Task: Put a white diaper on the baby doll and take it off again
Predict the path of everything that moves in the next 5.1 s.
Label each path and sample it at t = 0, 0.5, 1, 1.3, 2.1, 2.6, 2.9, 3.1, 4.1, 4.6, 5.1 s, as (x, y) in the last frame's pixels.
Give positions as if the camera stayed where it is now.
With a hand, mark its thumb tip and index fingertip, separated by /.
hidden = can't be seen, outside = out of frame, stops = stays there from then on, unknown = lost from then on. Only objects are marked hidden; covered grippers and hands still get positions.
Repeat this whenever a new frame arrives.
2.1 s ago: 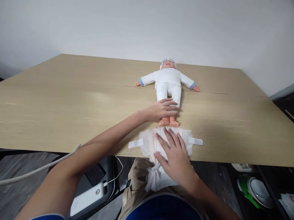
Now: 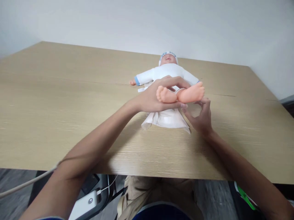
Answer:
baby doll in white outfit: (168, 77) (170, 82) (169, 82) (167, 82) (168, 83) (168, 83) (168, 83) (168, 83) (167, 103) stops
white diaper: (166, 115) (166, 115) (166, 115) (166, 115) (170, 106) (169, 85) (170, 86) (169, 88) (165, 106) (167, 107) (170, 110)
left hand: (186, 109)/(189, 92) (173, 124)/(175, 110) (149, 124)/(155, 118) (145, 120)/(157, 119) (158, 102)/(157, 102) (159, 72)/(158, 76) (163, 74)/(157, 78) (162, 75)/(156, 80) (162, 93)/(158, 94) (167, 94)/(169, 89) (180, 97)/(179, 94)
right hand: (182, 110)/(192, 100) (188, 117)/(181, 107) (192, 116)/(182, 117) (194, 116)/(184, 115) (187, 106)/(183, 108) (181, 76)/(180, 81) (180, 77)/(176, 79) (180, 78)/(177, 84) (173, 104)/(164, 93) (173, 105)/(166, 93) (189, 108)/(189, 107)

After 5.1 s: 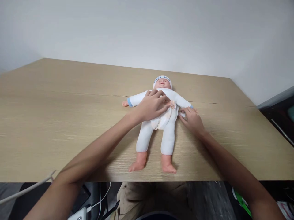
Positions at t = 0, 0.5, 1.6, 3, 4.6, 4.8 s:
left hand: (170, 106)/(169, 103) (176, 110)/(174, 107) (174, 113)/(177, 98) (174, 113)/(177, 102) (142, 106)/(141, 102) (146, 109)/(144, 103)
right hand: (180, 115)/(180, 114) (179, 117)/(184, 118) (172, 105)/(177, 111) (173, 107)/(174, 110) (176, 111)/(175, 106) (177, 110)/(177, 107)

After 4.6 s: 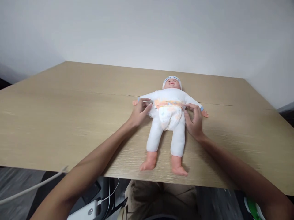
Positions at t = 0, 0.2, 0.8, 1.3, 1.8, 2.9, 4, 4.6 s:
left hand: (152, 106)/(150, 102) (155, 109)/(154, 103) (150, 107)/(150, 104) (149, 114)/(142, 116) (152, 105)/(145, 113) (162, 93)/(157, 109) (160, 102)/(158, 102) (162, 134)/(161, 139)
right hand: (186, 112)/(185, 107) (187, 111)/(187, 108) (156, 119)/(152, 117) (155, 109)/(155, 115) (155, 110)/(156, 115) (157, 98)/(169, 107) (165, 104)/(171, 103) (167, 156)/(164, 152)

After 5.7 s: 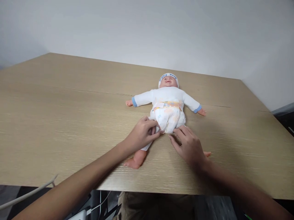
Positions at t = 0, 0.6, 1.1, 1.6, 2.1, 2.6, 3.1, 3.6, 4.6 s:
left hand: (164, 132)/(154, 136) (160, 132)/(161, 131) (166, 132)/(163, 127) (164, 130)/(162, 127) (164, 129)/(155, 131) (161, 131)/(152, 122) (165, 130)/(163, 126) (163, 127)/(162, 127) (163, 120)/(159, 131)
right hand: (172, 135)/(172, 136) (171, 140)/(169, 133) (174, 135)/(173, 130) (173, 140)/(169, 131) (171, 136)/(176, 128) (174, 132)/(180, 131) (173, 133)/(175, 135) (175, 131)/(176, 133) (170, 132)/(169, 131)

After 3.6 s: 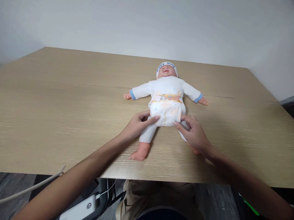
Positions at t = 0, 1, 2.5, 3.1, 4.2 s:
left hand: (162, 118)/(161, 119) (161, 111)/(158, 123) (161, 124)/(163, 116) (150, 115)/(154, 116) (146, 91)/(142, 87)
right hand: (174, 122)/(175, 124) (170, 124)/(169, 123) (172, 127)/(172, 124) (182, 124)/(179, 117) (187, 98)/(190, 90)

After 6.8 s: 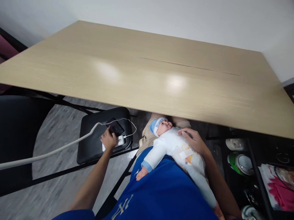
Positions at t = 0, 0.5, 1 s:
right hand: (182, 132)/(177, 133) (187, 133)/(182, 132) (195, 141)/(192, 143)

